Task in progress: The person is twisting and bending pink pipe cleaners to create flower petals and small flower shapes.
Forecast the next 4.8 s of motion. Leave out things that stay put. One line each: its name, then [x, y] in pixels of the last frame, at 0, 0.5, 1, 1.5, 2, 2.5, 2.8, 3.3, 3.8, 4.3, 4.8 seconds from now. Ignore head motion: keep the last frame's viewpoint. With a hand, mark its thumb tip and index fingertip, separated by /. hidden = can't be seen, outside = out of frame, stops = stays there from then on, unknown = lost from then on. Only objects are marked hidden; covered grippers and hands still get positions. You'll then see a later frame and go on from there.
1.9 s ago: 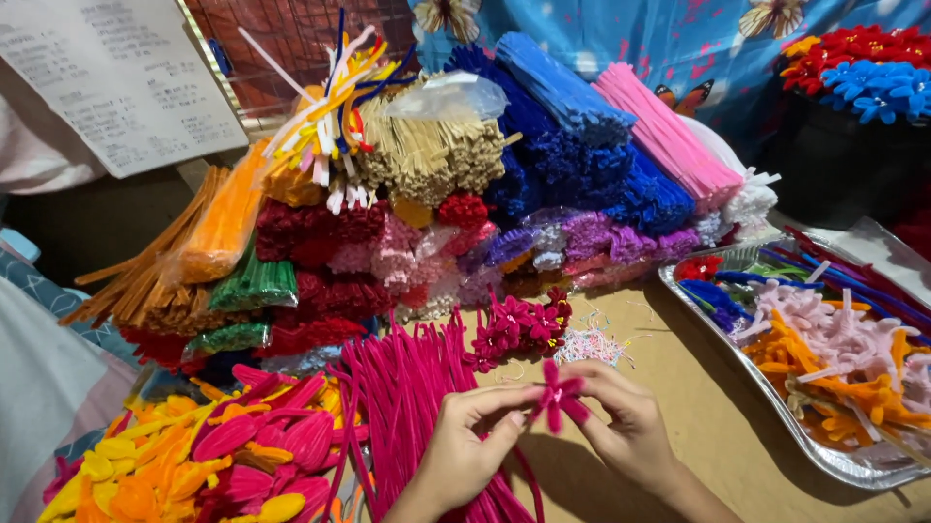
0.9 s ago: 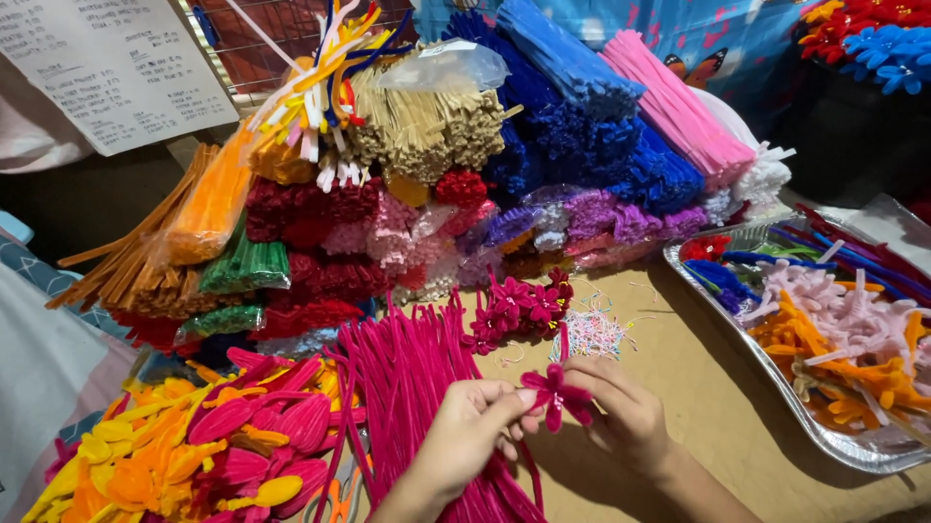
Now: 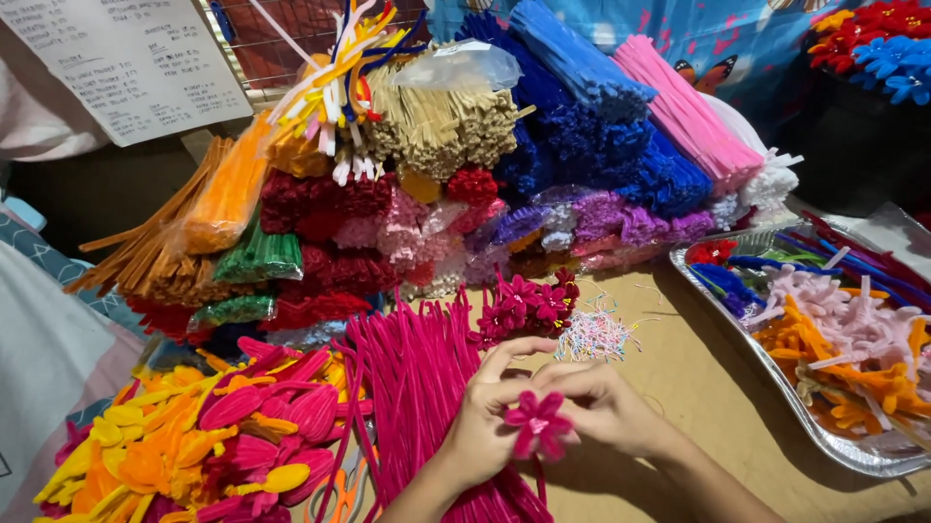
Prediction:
magenta pipe cleaner flower: [537, 424] [522, 445] [531, 415] [523, 430] [532, 369] [517, 362] [521, 368] [522, 366] [527, 369] [523, 372] [513, 354]
left hand: [568, 431]/[564, 413] [594, 432]/[545, 453] [574, 403]/[554, 372] [583, 417]/[547, 429] [546, 371]/[536, 343] [499, 351]/[500, 342] [507, 357]/[505, 347] [510, 362]/[511, 345] [521, 367]/[521, 351] [514, 370]/[521, 348] [506, 362]/[503, 343]
right hand: [537, 408]/[523, 417] [545, 437]/[552, 437] [529, 401]/[523, 392] [534, 415]/[523, 404] [528, 363]/[527, 349] [524, 384]/[522, 390] [525, 390]/[520, 398] [537, 373]/[555, 396] [535, 390]/[537, 396] [536, 389]/[534, 397] [529, 391]/[516, 387]

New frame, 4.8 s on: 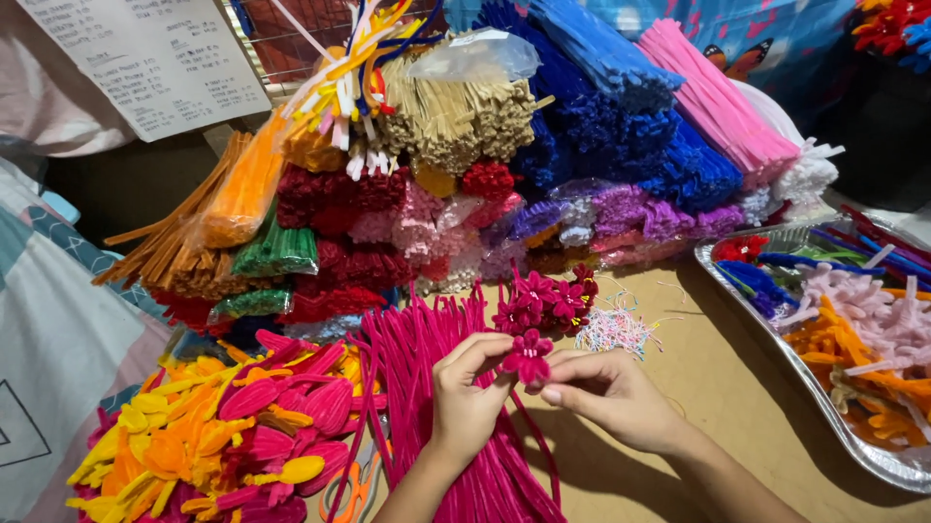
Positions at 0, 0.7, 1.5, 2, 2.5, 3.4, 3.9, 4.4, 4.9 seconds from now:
magenta pipe cleaner flower: [528, 356] [543, 372] [545, 375] [537, 364] [540, 374] [537, 374] [546, 371] [594, 264] [553, 293]
left hand: [521, 364]/[517, 344] [531, 372]/[532, 351] [506, 380]/[535, 351] [540, 373]/[532, 350] [535, 377]/[533, 356] [535, 374]/[539, 344] [528, 372]/[540, 349] [504, 335]/[509, 311] [505, 315]/[527, 287]
right hand: [544, 394]/[530, 390] [549, 405]/[541, 407] [560, 403]/[550, 403] [547, 399]/[547, 406] [556, 399]/[542, 400] [563, 378]/[556, 381] [571, 364]/[564, 373] [614, 260]/[606, 258] [564, 279]/[564, 267]

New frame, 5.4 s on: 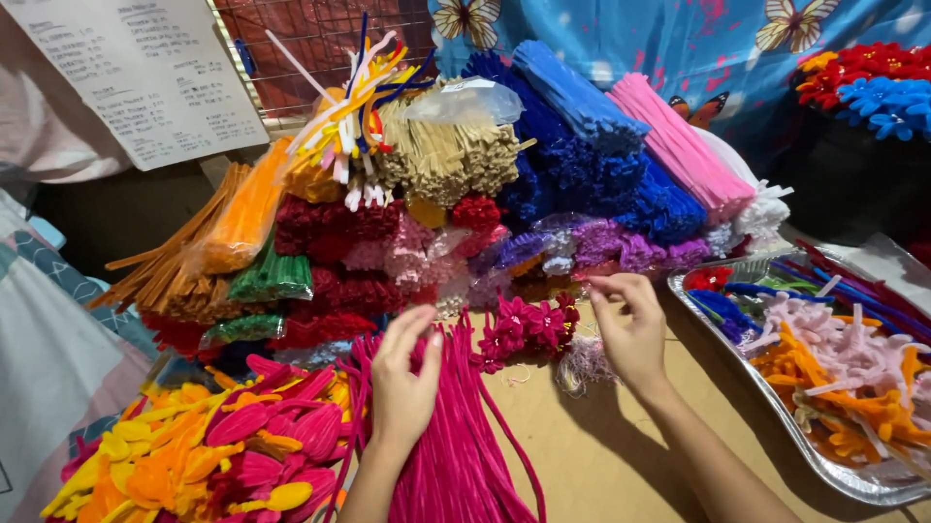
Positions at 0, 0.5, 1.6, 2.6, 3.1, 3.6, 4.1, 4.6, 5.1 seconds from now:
magenta pipe cleaner: hidden [452, 360] [546, 360] [560, 425] [547, 391] [558, 344] [569, 338] [571, 350] [584, 362]
left hand: [434, 336]/[435, 310] [400, 324]/[399, 305] [507, 304]/[508, 295] [512, 454]/[526, 459] [524, 356]/[527, 362] [568, 363]/[566, 380] [557, 364]/[560, 348] [569, 371]/[569, 344] [581, 390]/[578, 377]
right hand: [593, 293]/[590, 282] [444, 377]/[451, 391] [554, 365]/[546, 368] [547, 430]/[551, 433] [537, 379]/[539, 388] [575, 353]/[579, 347] [570, 363]/[572, 355] [581, 375]/[583, 358] [591, 398]/[593, 390]

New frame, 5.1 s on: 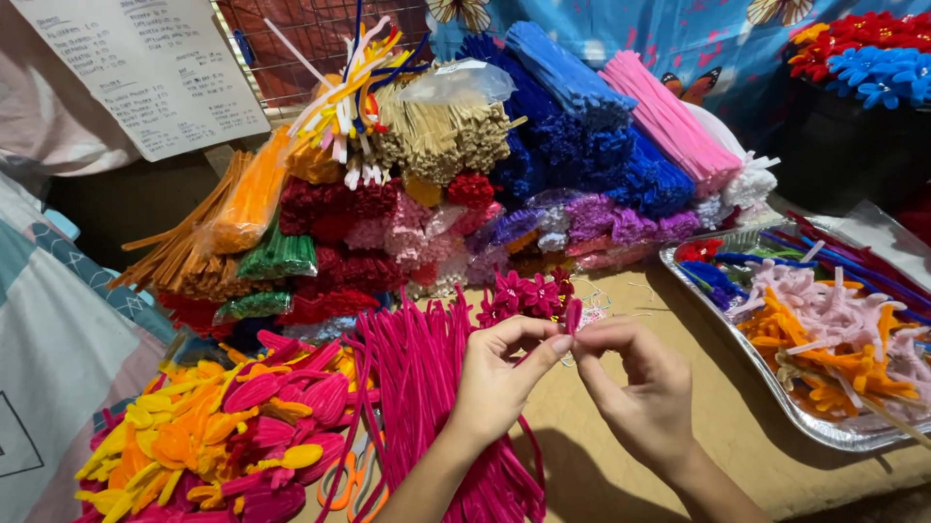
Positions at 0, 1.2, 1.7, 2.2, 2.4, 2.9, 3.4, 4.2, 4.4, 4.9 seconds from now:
magenta pipe cleaner: [572, 318] [575, 430] [561, 371] [566, 381] [572, 364] [546, 311] [541, 326] [556, 398] [552, 400] [557, 383]
left hand: [569, 343]/[567, 333] [565, 437]/[565, 439] [553, 373]/[540, 374] [554, 390]/[549, 387] [564, 372]/[548, 367] [534, 319]/[552, 304] [542, 337]/[542, 335] [555, 423]/[549, 438] [554, 422]/[541, 445] [560, 400]/[549, 412]
right hand: [578, 350]/[580, 342] [594, 445]/[584, 433] [566, 364]/[568, 375] [574, 383]/[579, 384] [576, 369]/[575, 376] [570, 330]/[563, 323] [567, 344]/[564, 331] [585, 387]/[567, 373] [576, 387]/[563, 374] [562, 371]/[553, 372]

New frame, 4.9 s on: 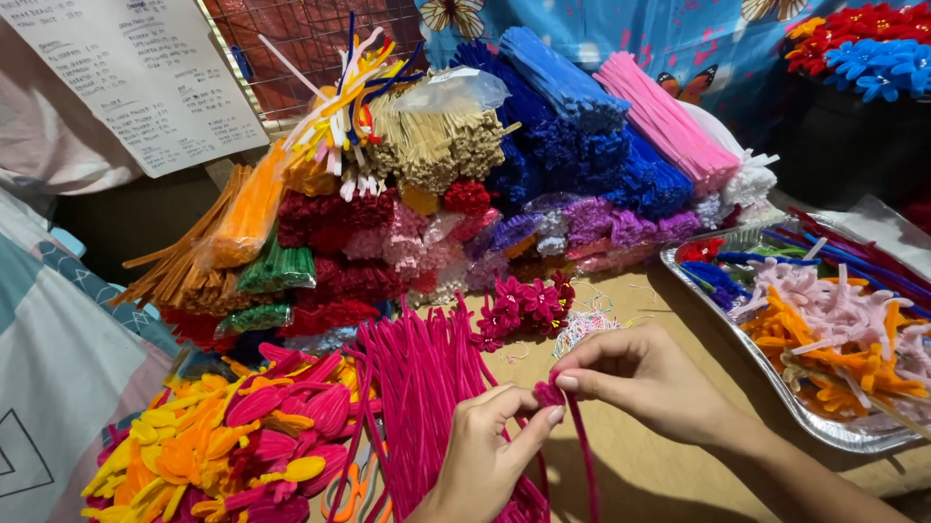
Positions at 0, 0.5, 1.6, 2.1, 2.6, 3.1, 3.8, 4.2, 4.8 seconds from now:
magenta pipe cleaner: [556, 394] [559, 408] [550, 417] [553, 417] [538, 396] [551, 402] [545, 376] [527, 354] [550, 389]
left hand: [559, 411]/[549, 423] [563, 424]/[541, 441] [549, 441]/[540, 452] [543, 430]/[532, 434] [542, 415]/[539, 429] [543, 423]/[534, 413] [549, 396]/[552, 394] [535, 366]/[533, 368] [555, 402]/[552, 406]
right hand: [561, 381]/[552, 382] [570, 379]/[551, 358] [555, 441]/[561, 433] [553, 420]/[565, 437] [556, 421]/[546, 408] [564, 403]/[564, 413] [569, 387]/[551, 377] [543, 391]/[540, 397] [563, 372]/[555, 377]

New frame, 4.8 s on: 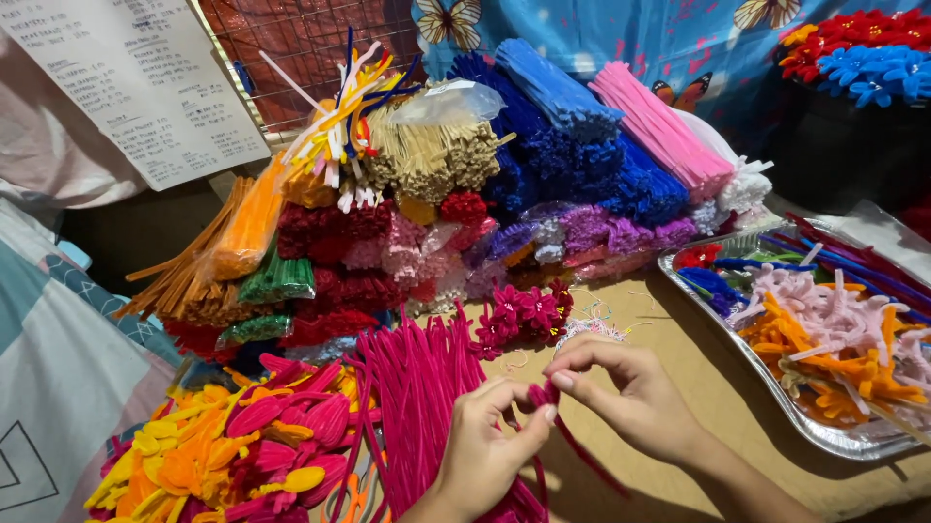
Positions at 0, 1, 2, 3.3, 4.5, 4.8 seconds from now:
magenta pipe cleaner: [545, 395] [537, 384] [545, 436] [546, 443] [526, 443] [547, 453]
left hand: [550, 409]/[548, 412] [544, 394]/[541, 404] [547, 457]/[523, 476] [555, 463]/[527, 471] [530, 469]/[530, 482] [541, 468]/[529, 452]
right hand: [557, 378]/[550, 383] [551, 414]/[540, 394] [579, 427]/[568, 418] [555, 428]/[546, 420] [566, 467]/[535, 453] [559, 442]/[552, 456]

